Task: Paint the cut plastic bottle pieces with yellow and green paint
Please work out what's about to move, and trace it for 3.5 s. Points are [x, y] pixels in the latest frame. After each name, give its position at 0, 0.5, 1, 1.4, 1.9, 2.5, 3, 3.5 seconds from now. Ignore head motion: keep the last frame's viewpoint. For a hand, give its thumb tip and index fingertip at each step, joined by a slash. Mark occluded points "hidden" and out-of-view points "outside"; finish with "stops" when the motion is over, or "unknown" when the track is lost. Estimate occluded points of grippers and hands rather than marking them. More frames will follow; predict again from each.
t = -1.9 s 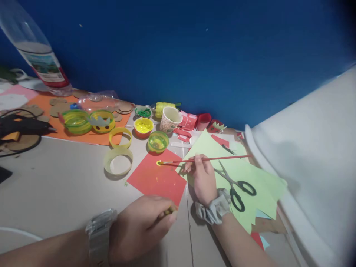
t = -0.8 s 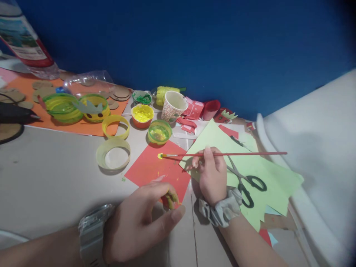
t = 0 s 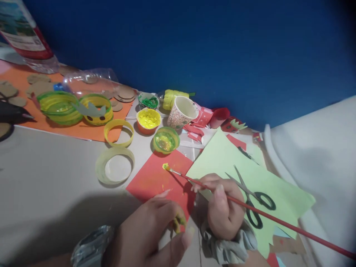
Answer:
red-handled paintbrush: [236, 201] [235, 199] [238, 197] [235, 198] [237, 194] [234, 191] [235, 192] [235, 196]
right hand: [217, 187]/[208, 187] [216, 186]/[207, 186] [214, 184]/[206, 184] [211, 184]/[204, 185] [213, 180]/[206, 183] [209, 178]/[203, 180] [212, 179]/[205, 182] [207, 182]/[201, 183]

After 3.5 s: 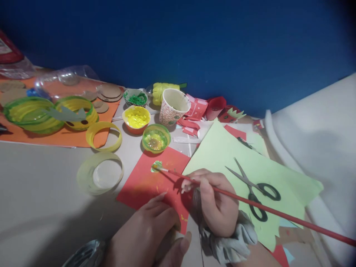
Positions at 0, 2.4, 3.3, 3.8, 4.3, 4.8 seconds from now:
red-handled paintbrush: [234, 196] [239, 173] [230, 210] [215, 222] [214, 226] [225, 219]
right hand: [203, 181]/[196, 184] [205, 161]/[199, 172] [208, 199]/[198, 194] [199, 208]/[194, 204] [197, 209]/[191, 203] [203, 206]/[196, 197]

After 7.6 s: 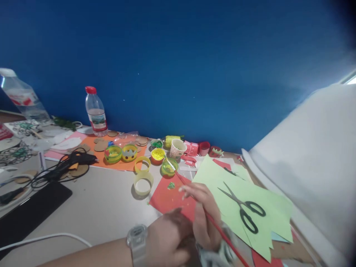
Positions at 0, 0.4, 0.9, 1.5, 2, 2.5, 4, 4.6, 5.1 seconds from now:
red-handled paintbrush: [206, 214] [216, 209] [222, 212] [239, 200] [241, 197] [231, 197] [233, 194] [236, 198] [235, 206]
green and yellow painted bottle bottom: [169, 168] [169, 168] [169, 168] [169, 168] [169, 168] [169, 168] [169, 172] [166, 166] [174, 212]
left hand: [196, 243]/[193, 244] [197, 244]/[201, 229] [159, 194]/[151, 171] [176, 182]/[165, 165] [184, 194]/[177, 160] [182, 193]/[177, 163] [175, 188]/[178, 155] [173, 178]/[174, 149] [181, 238]/[178, 175]
right hand: [192, 207]/[190, 192] [202, 187]/[193, 181] [208, 187]/[197, 179] [221, 183]/[204, 182] [219, 181]/[206, 184] [209, 181]/[201, 185] [216, 179]/[206, 184] [224, 181]/[212, 182] [216, 179]/[209, 176]

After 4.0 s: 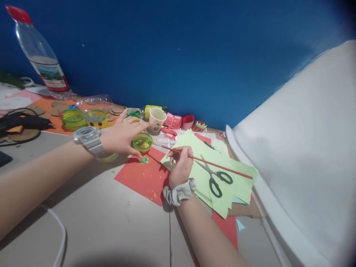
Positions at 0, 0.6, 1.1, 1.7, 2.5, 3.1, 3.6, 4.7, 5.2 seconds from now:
red-handled paintbrush: [200, 160] [202, 165] [199, 172] [206, 158] [199, 172] [191, 168] [187, 167] stops
green and yellow painted bottle bottom: [142, 142] [139, 136] [132, 178] [128, 205] [128, 194] stops
left hand: [144, 156]/[151, 123] [142, 146]/[146, 115] [118, 199]/[137, 138] [115, 224]/[136, 184] [125, 201]/[130, 162] [124, 203]/[132, 161] [124, 203]/[133, 162] [125, 199]/[133, 163] [124, 198]/[134, 162]
right hand: [186, 146]/[175, 152] [194, 148]/[182, 150] [185, 145]/[180, 144] [197, 153]/[183, 159] [189, 168]/[172, 176] [184, 164]/[169, 173] [182, 163]/[168, 172] stops

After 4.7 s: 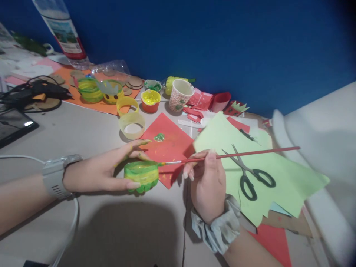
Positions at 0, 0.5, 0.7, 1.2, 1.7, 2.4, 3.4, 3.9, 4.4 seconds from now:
red-handled paintbrush: [224, 156] [221, 157] [222, 155] [228, 154] [222, 153] [224, 163] [217, 162] [209, 157] [208, 156]
green and yellow painted bottle bottom: [141, 177] [142, 176] [142, 175] [142, 175] [142, 172] [136, 171] [137, 171] stops
left hand: [137, 182]/[149, 143] [137, 181]/[149, 142] [135, 183]/[149, 142] [134, 182]/[148, 143] [130, 172]/[145, 151] [137, 188]/[144, 161] [135, 186]/[137, 176] [135, 186]/[136, 175] [137, 184]/[136, 174]
right hand: [213, 148]/[193, 158] [213, 150]/[192, 158] [207, 148]/[190, 158] [212, 148]/[194, 157] [221, 145]/[202, 152] [203, 153]/[188, 160] [195, 154]/[188, 161] [190, 152]/[185, 159] [192, 150]/[187, 157]

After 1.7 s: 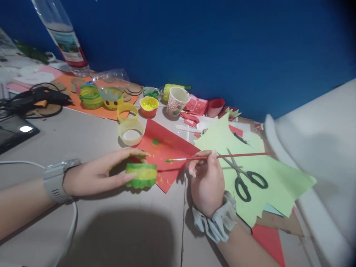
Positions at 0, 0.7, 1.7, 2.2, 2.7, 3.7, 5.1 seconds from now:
red-handled paintbrush: [216, 156] [217, 166] [211, 165] [204, 161] [202, 159] [196, 160] [197, 161]
left hand: [129, 176]/[144, 155] [136, 191]/[143, 165] [135, 190]/[137, 179] [135, 189]/[135, 178] [137, 187]/[135, 178] [138, 188]/[136, 174] [138, 187]/[140, 168]
right hand: [215, 149]/[197, 156] [198, 157]/[184, 164] [191, 158]/[185, 165] [186, 156]/[182, 162] [188, 154]/[184, 161] [183, 154]/[178, 161] [185, 154]/[180, 163]

